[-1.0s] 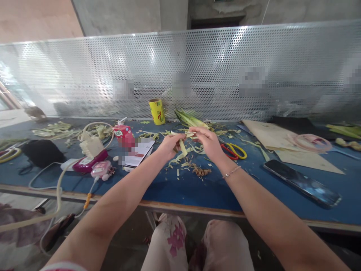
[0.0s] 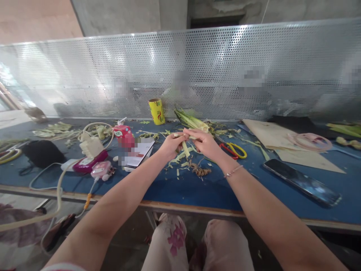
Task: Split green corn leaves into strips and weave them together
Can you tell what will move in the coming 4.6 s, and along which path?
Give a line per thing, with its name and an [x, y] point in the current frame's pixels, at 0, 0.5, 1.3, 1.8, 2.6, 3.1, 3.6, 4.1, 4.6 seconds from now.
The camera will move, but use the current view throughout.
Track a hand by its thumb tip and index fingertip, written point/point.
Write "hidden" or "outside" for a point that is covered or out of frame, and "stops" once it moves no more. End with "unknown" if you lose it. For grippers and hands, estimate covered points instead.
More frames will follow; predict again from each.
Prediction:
woven pale green corn leaf strips: [185, 143] [184, 141] [187, 137] [189, 136] [189, 136] [188, 136] [189, 137] [190, 146] [190, 142]
right hand: [193, 141]/[181, 130] [190, 141]/[182, 129] [188, 136]/[190, 144] [192, 133]/[192, 141] [191, 130]/[191, 140] [190, 133]/[192, 142] [191, 138]/[193, 147] [189, 135]/[186, 141] [191, 130]/[185, 133]

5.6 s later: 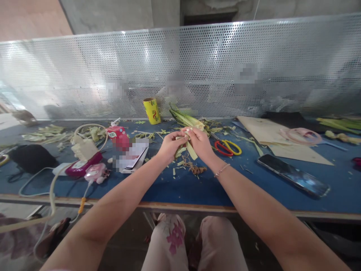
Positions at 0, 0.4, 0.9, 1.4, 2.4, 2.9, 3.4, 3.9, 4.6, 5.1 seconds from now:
woven pale green corn leaf strips: [188, 142] [187, 141] [185, 139] [186, 140] [190, 137] [190, 136] [188, 135] [184, 135] [180, 134] [183, 135]
left hand: [191, 138]/[186, 137] [187, 134]/[184, 138] [183, 132]/[179, 138] [182, 133]/[179, 139] [189, 136]/[185, 134] [191, 140]/[188, 136] [190, 139]/[183, 130] [184, 133]/[181, 135] [178, 133]/[175, 135] [182, 139]/[182, 137]
right hand: [188, 129]/[180, 132] [186, 130]/[179, 134] [187, 128]/[180, 133] [187, 127]/[181, 132] [193, 126]/[186, 130] [194, 127]/[186, 130] [192, 127]/[186, 129] [185, 134]/[186, 140] [185, 136]/[185, 138] [186, 134]/[183, 136]

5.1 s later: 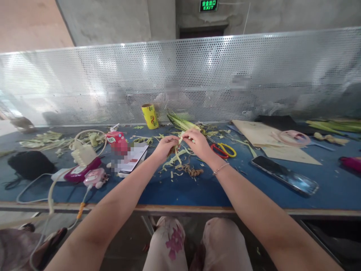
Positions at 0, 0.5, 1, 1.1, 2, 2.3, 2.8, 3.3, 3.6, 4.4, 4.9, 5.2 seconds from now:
left hand: [180, 143]/[180, 141] [183, 143]/[181, 144] [180, 142]/[179, 142] [180, 141]/[178, 142] [184, 140]/[181, 144] [183, 140]/[181, 144] [183, 138]/[180, 141] [183, 137]/[181, 140] [183, 136]/[181, 139] [181, 143]/[182, 141] [185, 142]/[184, 142] [184, 145]/[183, 145]
right hand: [183, 138]/[180, 140] [184, 139]/[179, 141] [181, 142]/[180, 144] [181, 142]/[181, 144] [182, 141]/[180, 143] [181, 142]/[181, 144] [179, 141]/[183, 143] [184, 141]/[182, 141] [183, 140]/[183, 141] [185, 141]/[185, 141] [183, 140]/[185, 142] [186, 143]/[186, 146]

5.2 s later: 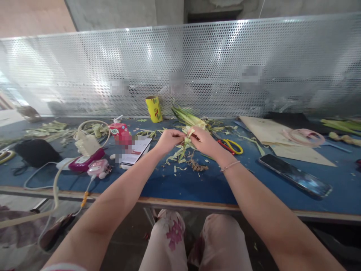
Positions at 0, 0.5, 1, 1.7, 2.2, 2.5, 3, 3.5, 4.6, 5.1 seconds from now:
left hand: [188, 139]/[188, 139] [188, 138]/[187, 140] [185, 138]/[185, 141] [185, 140]/[184, 141] [186, 138]/[184, 139] [189, 137]/[185, 137] [189, 139]/[185, 138] [188, 144]/[187, 145] [185, 150]/[188, 153] [186, 141]/[185, 145]
right hand: [191, 137]/[191, 140] [187, 136]/[192, 141] [185, 134]/[191, 140] [188, 128]/[189, 136] [186, 137]/[189, 142] [186, 139]/[191, 139] [187, 140]/[190, 141] [185, 135]/[188, 139] [192, 128]/[193, 135] [194, 124]/[194, 131]

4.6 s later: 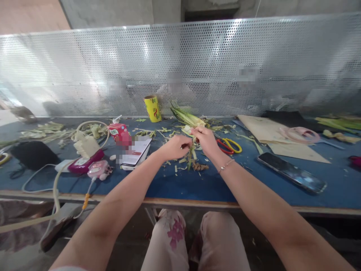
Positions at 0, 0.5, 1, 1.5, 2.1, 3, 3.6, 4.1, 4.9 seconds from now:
woven pale green corn leaf strips: [191, 137] [188, 133] [188, 138] [195, 139] [191, 133] [185, 134] [168, 126] [174, 127] [177, 130]
scissors with red and yellow handles: [226, 145] [226, 145] [226, 145] [226, 145] [226, 145] [218, 134] [197, 137] stops
left hand: [186, 150]/[189, 153] [186, 140]/[186, 144] [187, 144]/[182, 148] [190, 150]/[185, 153] [194, 143]/[191, 139] [183, 132]/[180, 131] [167, 125]/[163, 124] [173, 127]/[170, 122] [175, 129]/[175, 126]

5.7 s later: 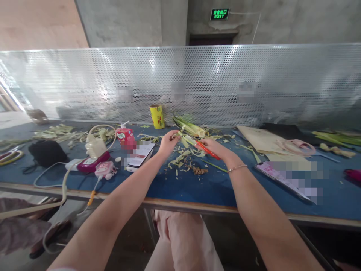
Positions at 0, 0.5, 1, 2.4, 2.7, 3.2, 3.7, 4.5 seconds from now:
woven pale green corn leaf strips: [182, 136] [183, 137] [183, 138] [188, 141] [188, 141] [189, 140] [190, 141] [180, 136]
scissors with red and yellow handles: [200, 145] [200, 144] [200, 145] [200, 137] [198, 139] [199, 139] [201, 139] [197, 142]
left hand: [180, 137]/[180, 133] [181, 138]/[182, 136] [182, 137]/[181, 136] [190, 145]/[187, 143] [191, 145]/[187, 144] [188, 138]/[187, 142] [188, 141]/[186, 142] [177, 136]/[175, 134]
right hand: [193, 146]/[200, 150] [192, 147]/[198, 151] [192, 147]/[201, 151] [189, 144]/[193, 138] [189, 145]/[193, 139] [190, 144]/[192, 138] [191, 140]/[195, 137] [192, 145]/[199, 139]

